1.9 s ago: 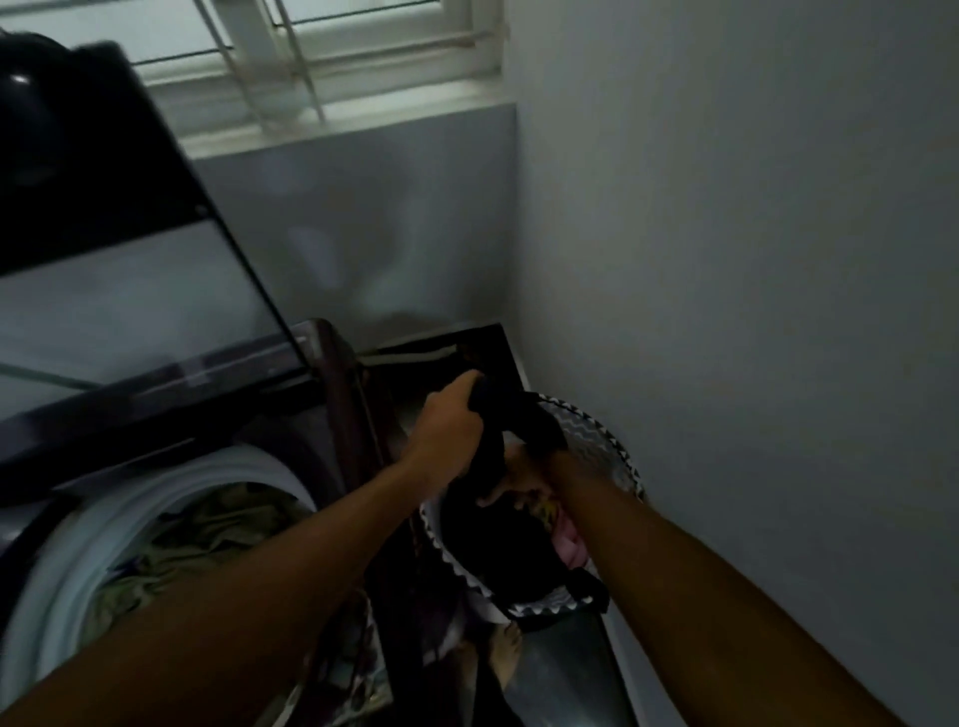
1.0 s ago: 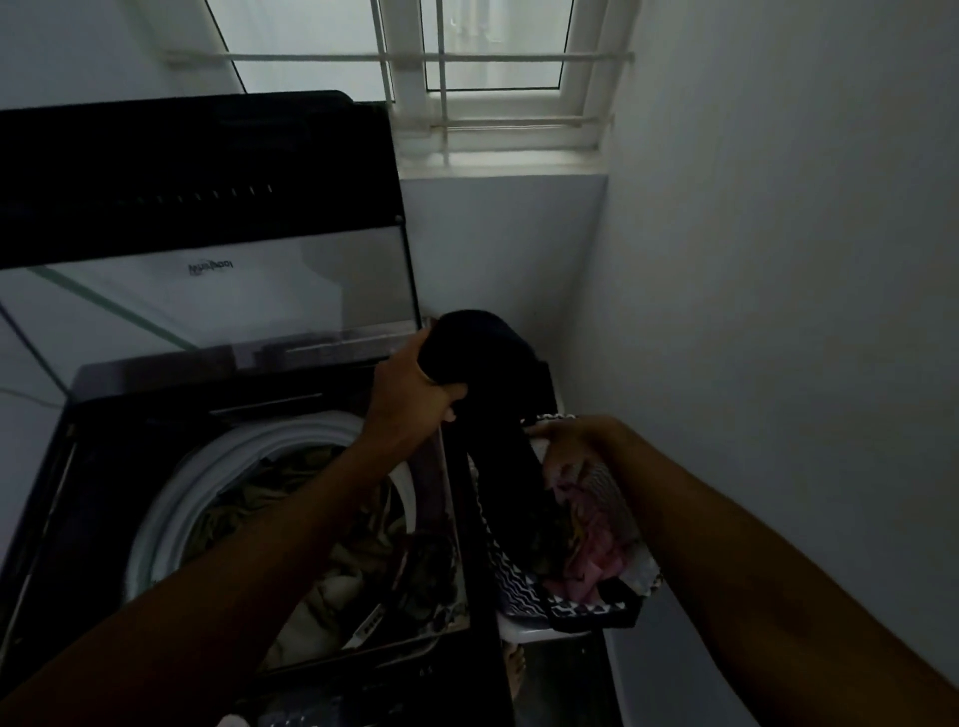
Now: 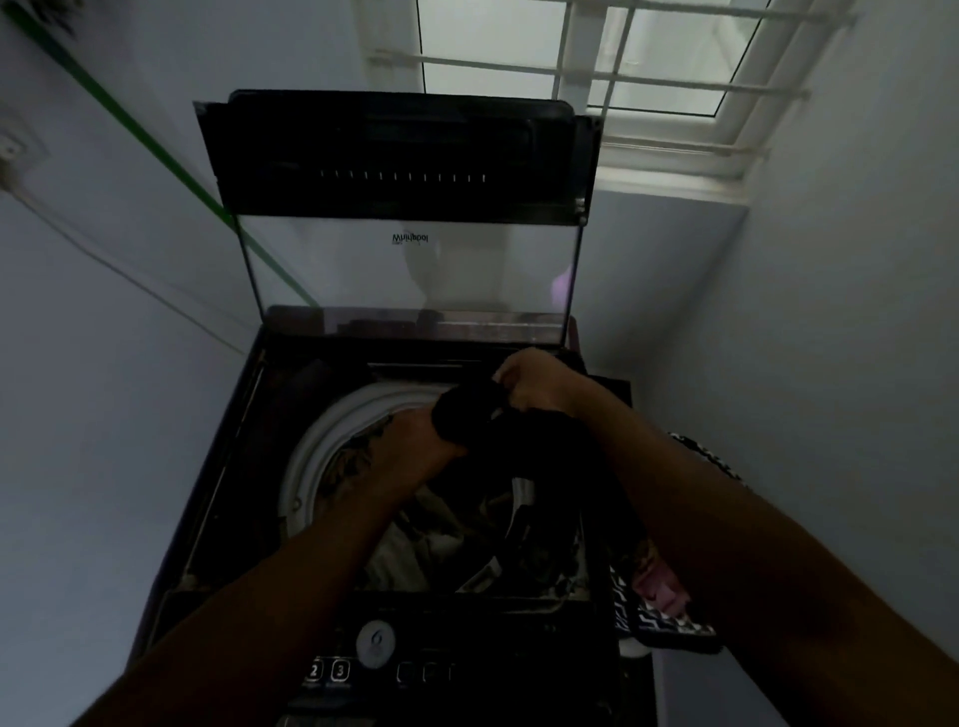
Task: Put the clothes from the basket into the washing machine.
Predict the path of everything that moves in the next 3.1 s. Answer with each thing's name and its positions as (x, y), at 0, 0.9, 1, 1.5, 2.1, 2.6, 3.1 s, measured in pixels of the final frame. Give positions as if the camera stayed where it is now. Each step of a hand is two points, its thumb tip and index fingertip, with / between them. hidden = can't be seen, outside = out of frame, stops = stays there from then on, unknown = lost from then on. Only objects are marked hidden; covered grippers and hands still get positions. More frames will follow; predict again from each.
black garment: (509, 435) (561, 446) (543, 456) (421, 480) (525, 452) (523, 470) (433, 471)
right hand: (511, 402)/(500, 396) (568, 408)/(576, 402) (538, 401)/(536, 394) (391, 408)/(387, 385) (579, 407)/(593, 387) (546, 403)/(554, 405) (511, 434)/(499, 406)

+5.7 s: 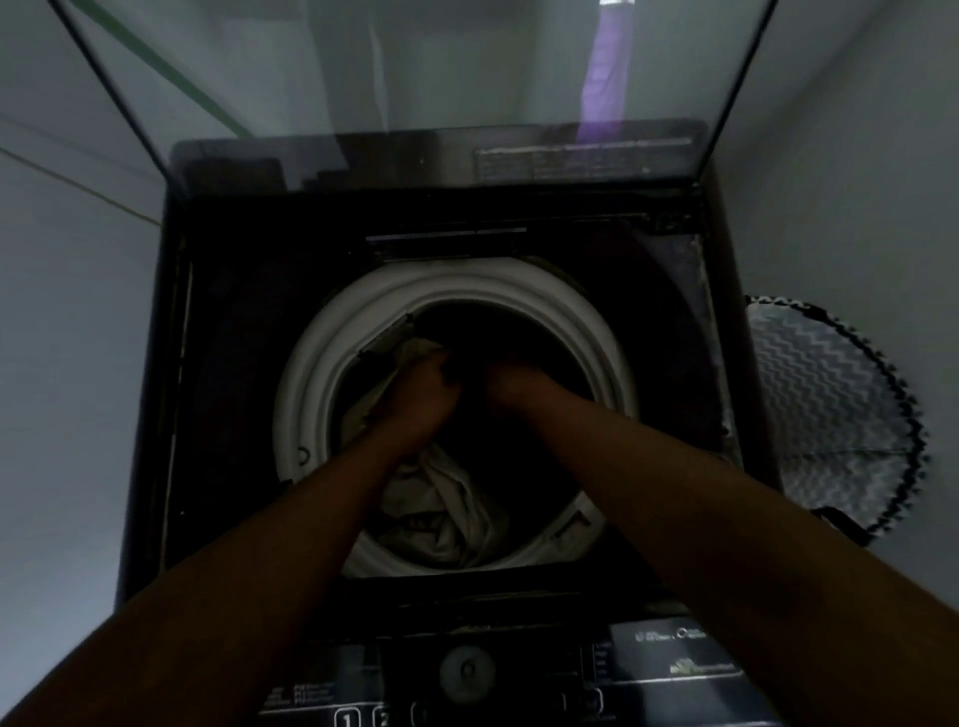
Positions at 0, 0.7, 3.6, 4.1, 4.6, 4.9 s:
black garment: (487, 427) (546, 426) stops
pink cloth: (953, 593) (953, 593) outside outside (790, 424) (727, 413)
left hand: (456, 373)/(455, 355) (781, 262)/(782, 261) (950, 315)/outside outside (621, 317)/(598, 300) (562, 469)/(580, 347)
right hand: (453, 387)/(478, 361) (782, 271)/(789, 312) unknown

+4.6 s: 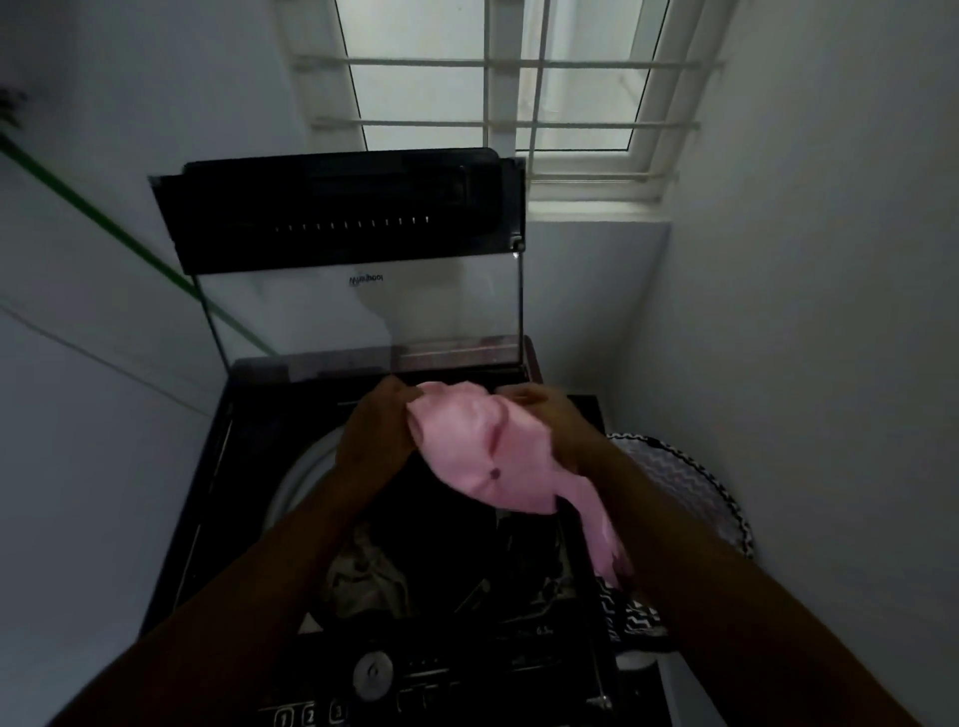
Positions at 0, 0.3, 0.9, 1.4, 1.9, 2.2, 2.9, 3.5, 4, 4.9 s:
pink cloth: (494, 453) (506, 469) (522, 461) (503, 468) (474, 466) (473, 469) (454, 489) (480, 472) (461, 498) (427, 510)
left hand: (436, 419)/(434, 415) (431, 515)/(446, 449) (529, 421)/(516, 405) (473, 486)/(456, 450) (466, 431)/(446, 412) (443, 464)/(430, 449) (379, 491)/(372, 467) (426, 433)/(414, 423) (410, 504)/(394, 468) (370, 517)/(335, 482)
right hand: (508, 423)/(503, 413) (573, 486)/(570, 440) (541, 425)/(530, 412) (578, 470)/(571, 471) (501, 429)/(495, 406) (532, 459)/(534, 420) (479, 472)/(475, 406) (414, 457)/(408, 444) (523, 429)/(525, 423) (474, 498)/(471, 480)

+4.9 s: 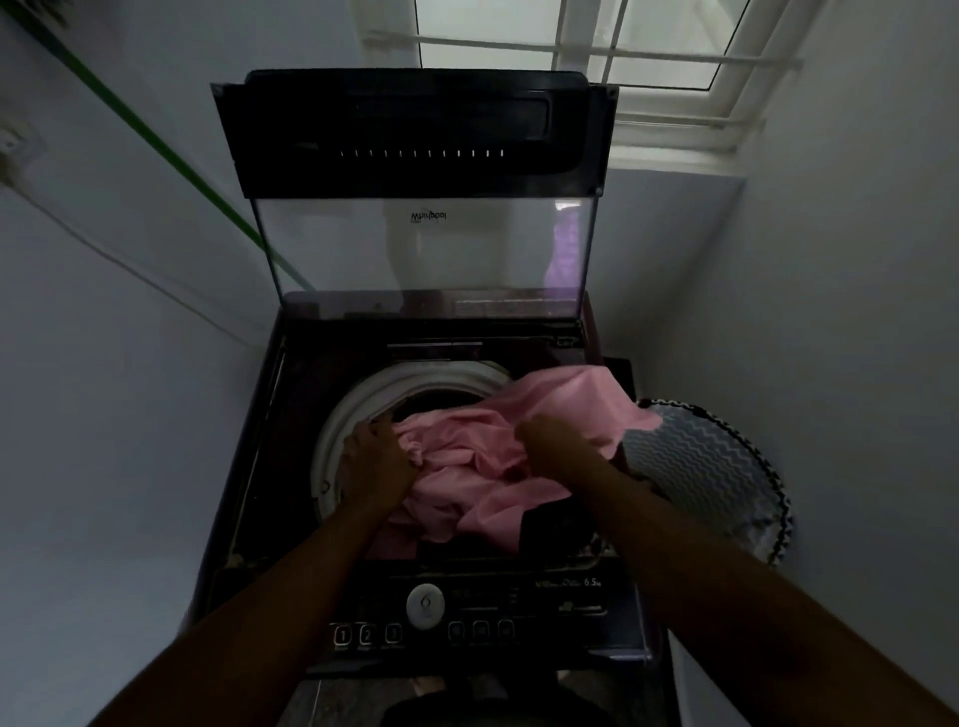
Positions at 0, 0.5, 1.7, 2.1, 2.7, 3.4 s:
pink cloth: (479, 457) (432, 450) hidden hidden (430, 477) (476, 494)
left hand: (421, 459)/(386, 422) (423, 430)/(412, 428) unknown
right hand: (523, 450)/(520, 432) (416, 440)/(434, 424) unknown

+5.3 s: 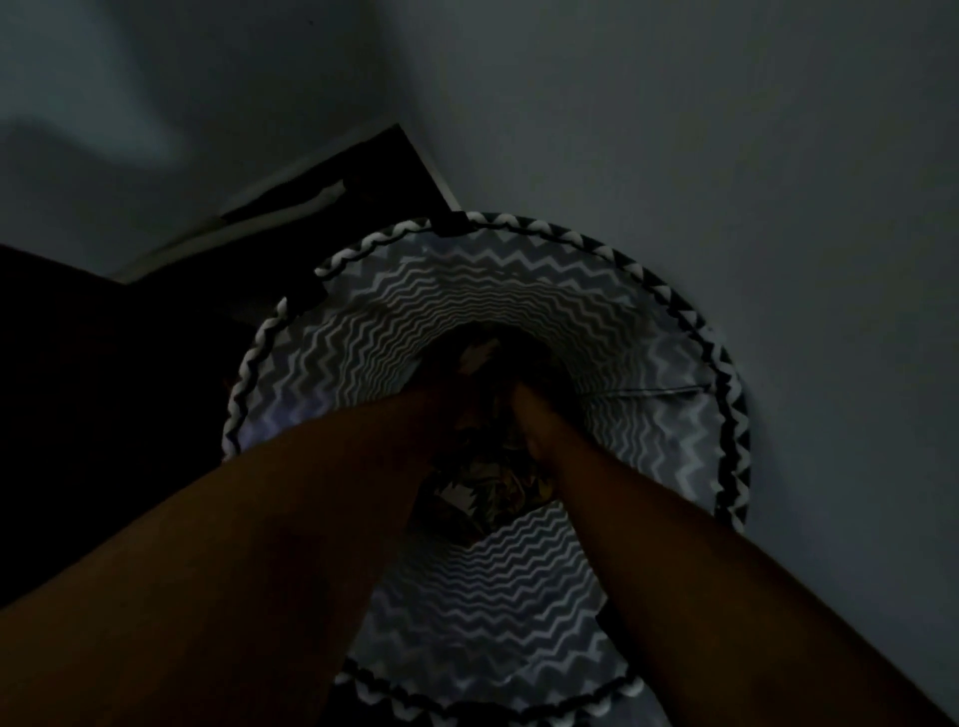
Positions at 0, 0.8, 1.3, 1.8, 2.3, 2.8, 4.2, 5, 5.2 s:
colorful patterned cloth: hidden (391, 510) hidden hidden hidden hidden outside hidden outside

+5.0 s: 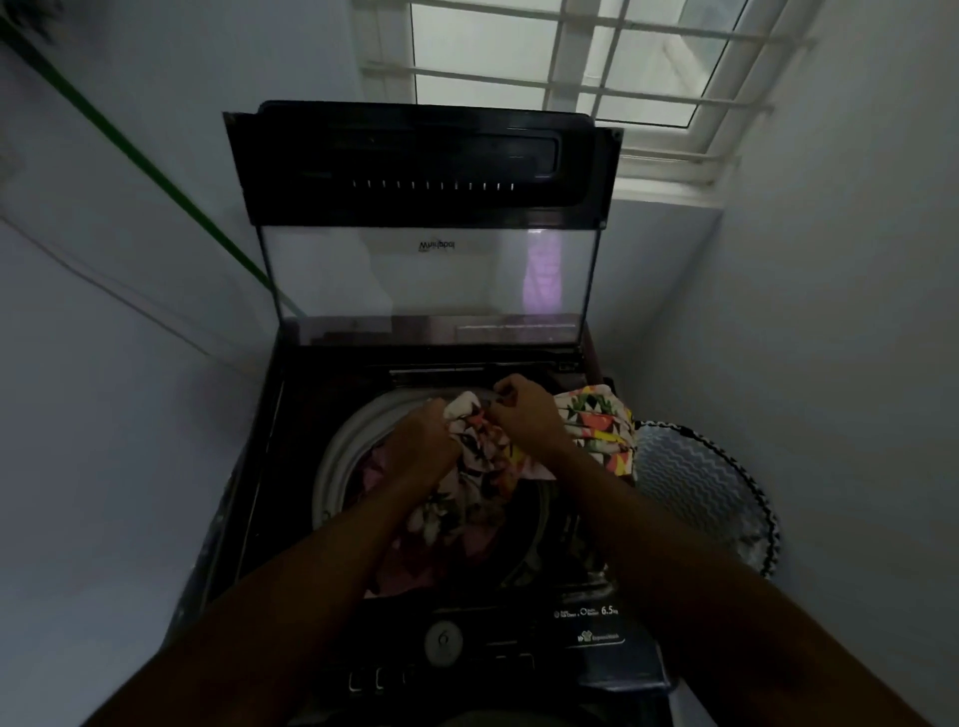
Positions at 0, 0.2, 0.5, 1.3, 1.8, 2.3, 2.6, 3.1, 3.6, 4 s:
colorful patterned cloth: (487, 457) (477, 450) (490, 451) (490, 442) (483, 446) (497, 438) (492, 448) (484, 446) stops
left hand: (456, 427)/(451, 417) (420, 442)/(409, 410) (470, 444)/(458, 393) (459, 454)/(448, 407) (453, 447)/(445, 410) (488, 444)/(476, 383) (471, 427)/(456, 389) (461, 446)/(434, 399) (462, 439)/(443, 398) (466, 445)/(444, 403)
right hand: (482, 403)/(495, 393) (552, 440)/(554, 406) (539, 412)/(540, 406) (540, 418)/(552, 415) (528, 414)/(540, 380) (541, 396)/(548, 395) (500, 427)/(483, 408) (567, 400)/(568, 395) (486, 405)/(492, 392) (557, 405)/(565, 385)

